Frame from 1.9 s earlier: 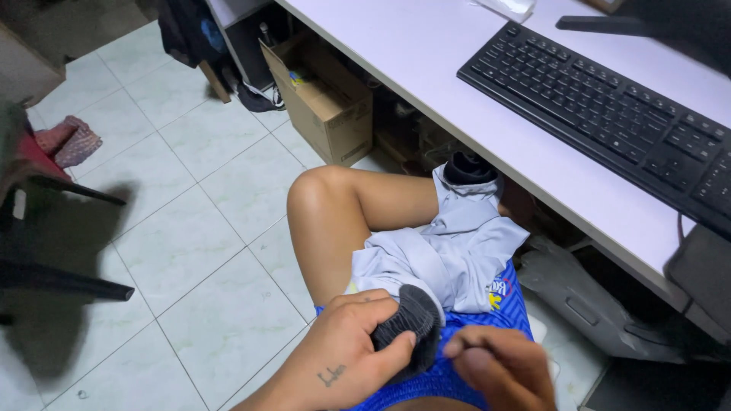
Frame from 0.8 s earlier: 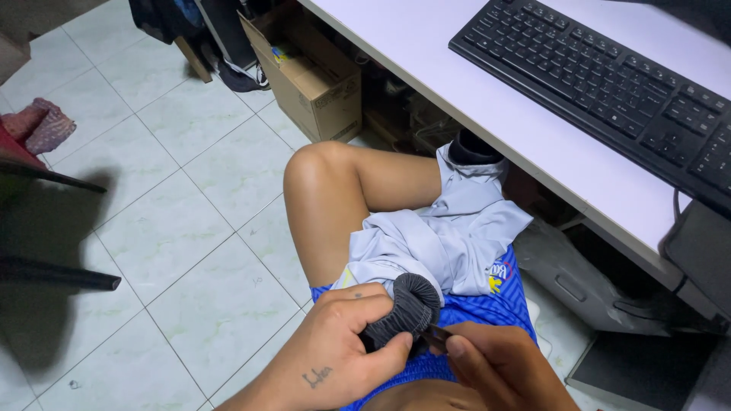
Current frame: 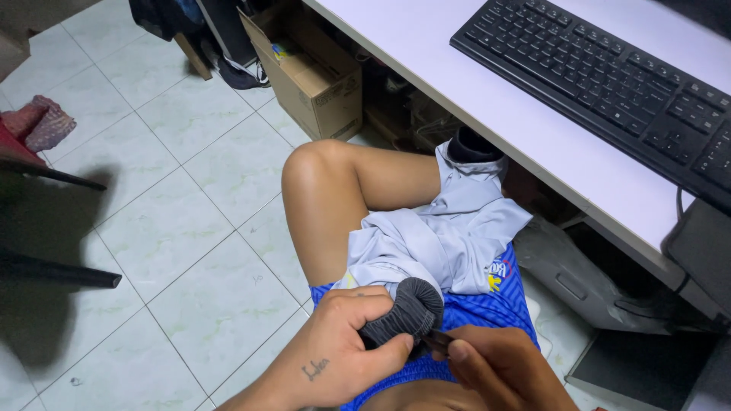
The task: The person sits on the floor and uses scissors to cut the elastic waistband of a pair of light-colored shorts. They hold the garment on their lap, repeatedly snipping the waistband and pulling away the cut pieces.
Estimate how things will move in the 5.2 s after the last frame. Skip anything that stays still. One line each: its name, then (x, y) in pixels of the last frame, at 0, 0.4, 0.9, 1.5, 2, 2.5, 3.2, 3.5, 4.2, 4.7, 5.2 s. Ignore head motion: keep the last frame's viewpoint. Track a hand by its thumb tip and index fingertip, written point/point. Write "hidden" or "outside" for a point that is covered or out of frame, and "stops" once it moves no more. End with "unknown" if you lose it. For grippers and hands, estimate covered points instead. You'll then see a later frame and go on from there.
small dark thread snips: (441, 341) (441, 339) (439, 338) (452, 341) (449, 355) (451, 350) (451, 351) (451, 353) (452, 350) (451, 349) (452, 341)
left hand: (406, 337)/(370, 345) (406, 334)/(369, 343) (406, 335)/(392, 345) (397, 344)/(366, 343) (402, 348)/(355, 342) (407, 347)/(368, 348) (408, 330)/(376, 348) (405, 332)/(375, 350) (407, 333)/(365, 345) (405, 330)/(363, 346) (401, 320)/(370, 343)
right hand: (452, 342)/(462, 382) (451, 341)/(446, 377) (456, 338)/(455, 369) (447, 349)/(433, 363) (443, 363)/(432, 368) (440, 358)/(443, 376) (439, 362)/(440, 376) (440, 363)/(439, 375) (441, 360)/(440, 374) (439, 359)/(446, 377) (471, 344)/(427, 347)

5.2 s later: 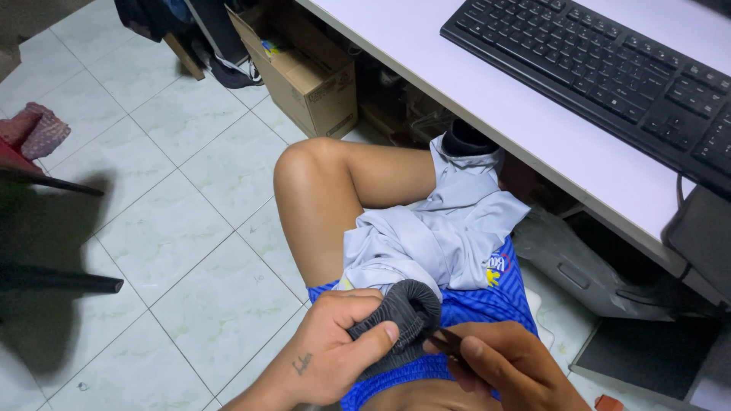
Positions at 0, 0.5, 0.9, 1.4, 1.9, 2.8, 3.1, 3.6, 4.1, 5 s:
light gray shorts with dark waistband: (420, 243) (414, 251) (401, 272) (404, 267) (402, 264) (400, 262) (404, 262) stops
small dark thread snips: (449, 341) (478, 333) (446, 343) (462, 346) (462, 344) (477, 320) (465, 340) (465, 347) stops
left hand: (396, 321)/(365, 346) (356, 319)/(316, 351) (367, 347)/(331, 380) (384, 356)/(343, 375) (384, 350)/(336, 373) (405, 342)/(359, 364) (394, 348)/(347, 368) stops
right hand: (467, 343)/(424, 348) (478, 342)/(455, 326) (433, 359)/(425, 341) (453, 366)/(440, 340) (453, 360)/(441, 334) (472, 333)/(462, 317) (457, 354)/(444, 341) (454, 364)/(445, 347) (455, 363)/(445, 340) (513, 341)/(513, 350)

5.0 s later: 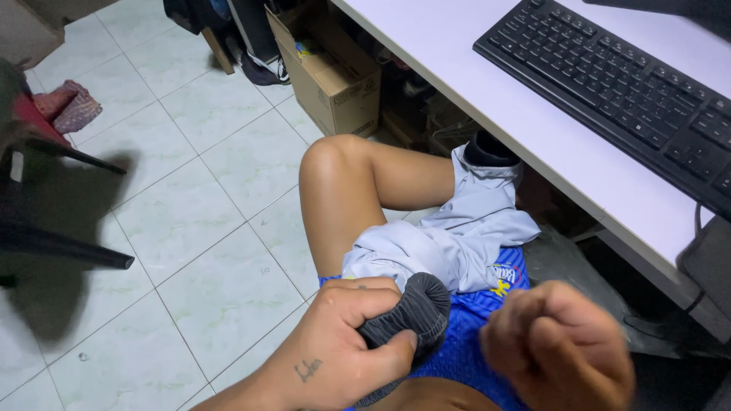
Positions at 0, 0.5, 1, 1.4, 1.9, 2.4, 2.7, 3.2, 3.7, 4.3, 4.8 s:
small dark thread snips: (477, 338) (477, 340) (472, 331) (449, 302) (424, 279) (446, 271) (446, 296) (437, 292) (433, 290) stops
left hand: (411, 331)/(367, 341) (421, 334)/(368, 342) (419, 326)/(375, 336) (411, 295)/(377, 308) (397, 271)/(389, 285) (404, 281)/(378, 289) (396, 288)/(366, 292) (399, 287)/(359, 290) (400, 288)/(356, 287) (401, 284)/(361, 291) (400, 278)/(382, 299)
right hand: (530, 331)/(527, 344) (468, 353)/(456, 343) (461, 342)/(447, 337) (442, 310)/(436, 312) (418, 283)/(417, 294) (442, 274)/(447, 296) (439, 300)/(443, 320) (431, 299)/(431, 318) (429, 298)/(435, 322) (429, 297)/(439, 323) (428, 295)/(426, 309)

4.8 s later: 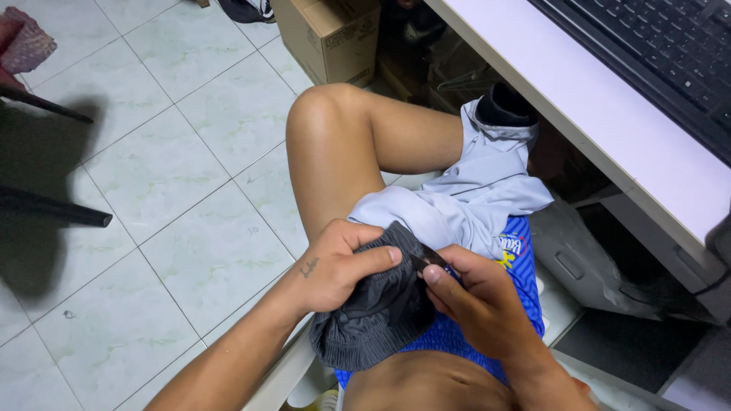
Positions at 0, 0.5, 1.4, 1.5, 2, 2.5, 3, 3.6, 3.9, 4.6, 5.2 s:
small dark thread snips: (435, 261) (439, 268) (437, 266) (440, 263) (443, 267) (441, 268) (440, 266) (442, 269) (442, 268) (438, 268) (477, 247)
left hand: (402, 253)/(381, 276) (407, 264)/(361, 269) (407, 266)/(362, 270) (413, 270)/(369, 275) (403, 262)/(359, 266) (403, 263)/(356, 264) (409, 271)/(368, 275) (404, 264)/(359, 266) (403, 263)/(359, 267) (405, 265)/(380, 277) (420, 281)/(387, 286)
right hand: (430, 270)/(427, 285) (437, 279)/(436, 296) (433, 275)/(434, 296) (435, 273)/(431, 289) (438, 277)/(441, 298) (437, 278)/(444, 304) (435, 277)/(435, 297) (437, 278)/(443, 303) (436, 278)/(444, 304) (432, 279)/(433, 296) (467, 257)/(460, 271)

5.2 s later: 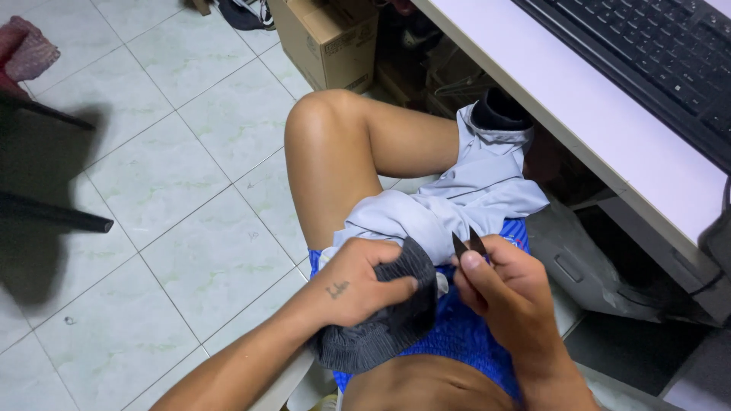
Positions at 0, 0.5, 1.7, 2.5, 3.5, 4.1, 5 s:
small dark thread snips: (472, 249) (441, 275) (439, 273) (440, 280) (465, 252) (474, 235) (511, 247)
left hand: (416, 283)/(384, 288) (404, 272)/(368, 276) (402, 273)/(369, 278) (403, 278)/(369, 281) (405, 286)/(391, 294) (356, 256)/(350, 275) (425, 269)/(417, 273)
right hand: (462, 258)/(456, 273) (437, 285)/(443, 308) (437, 282)/(446, 311) (430, 285)/(444, 312) (441, 272)/(445, 256) (438, 264)/(455, 246) (477, 250)/(508, 260)

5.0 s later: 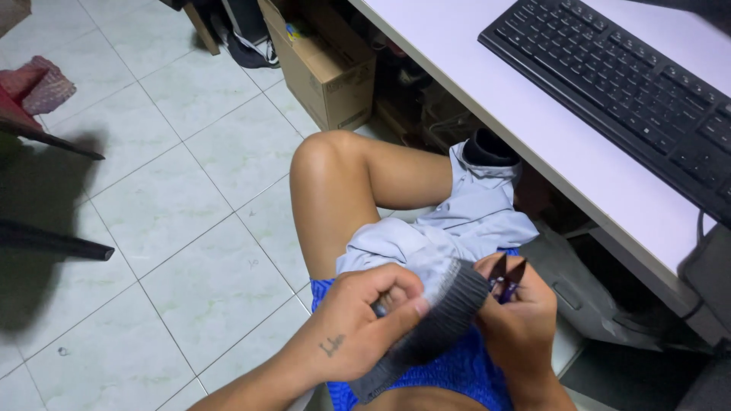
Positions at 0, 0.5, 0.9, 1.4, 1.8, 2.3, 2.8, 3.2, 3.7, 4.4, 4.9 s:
small dark thread snips: (504, 281) (481, 290) (459, 310) (474, 319) (482, 311) (490, 326) (496, 325) (488, 316) (479, 305) (464, 288) (468, 288)
left hand: (423, 303)/(416, 306) (450, 325)/(446, 326) (442, 308)/(437, 316) (440, 326)/(430, 332) (432, 323)/(419, 319) (438, 321)/(404, 336) (453, 329)/(422, 329) (438, 317)/(408, 329) (340, 267)/(329, 292) (427, 285)/(426, 288) (435, 304)/(399, 322)
right hand: (473, 284)/(502, 294) (472, 314)/(461, 295) (444, 316)/(442, 314) (447, 326)/(454, 328) (459, 310)/(458, 312) (454, 318)/(463, 331) (466, 313)/(470, 323) (455, 315)/(480, 337) (587, 280)/(591, 291) (438, 296)/(452, 305) (443, 292)/(448, 311)

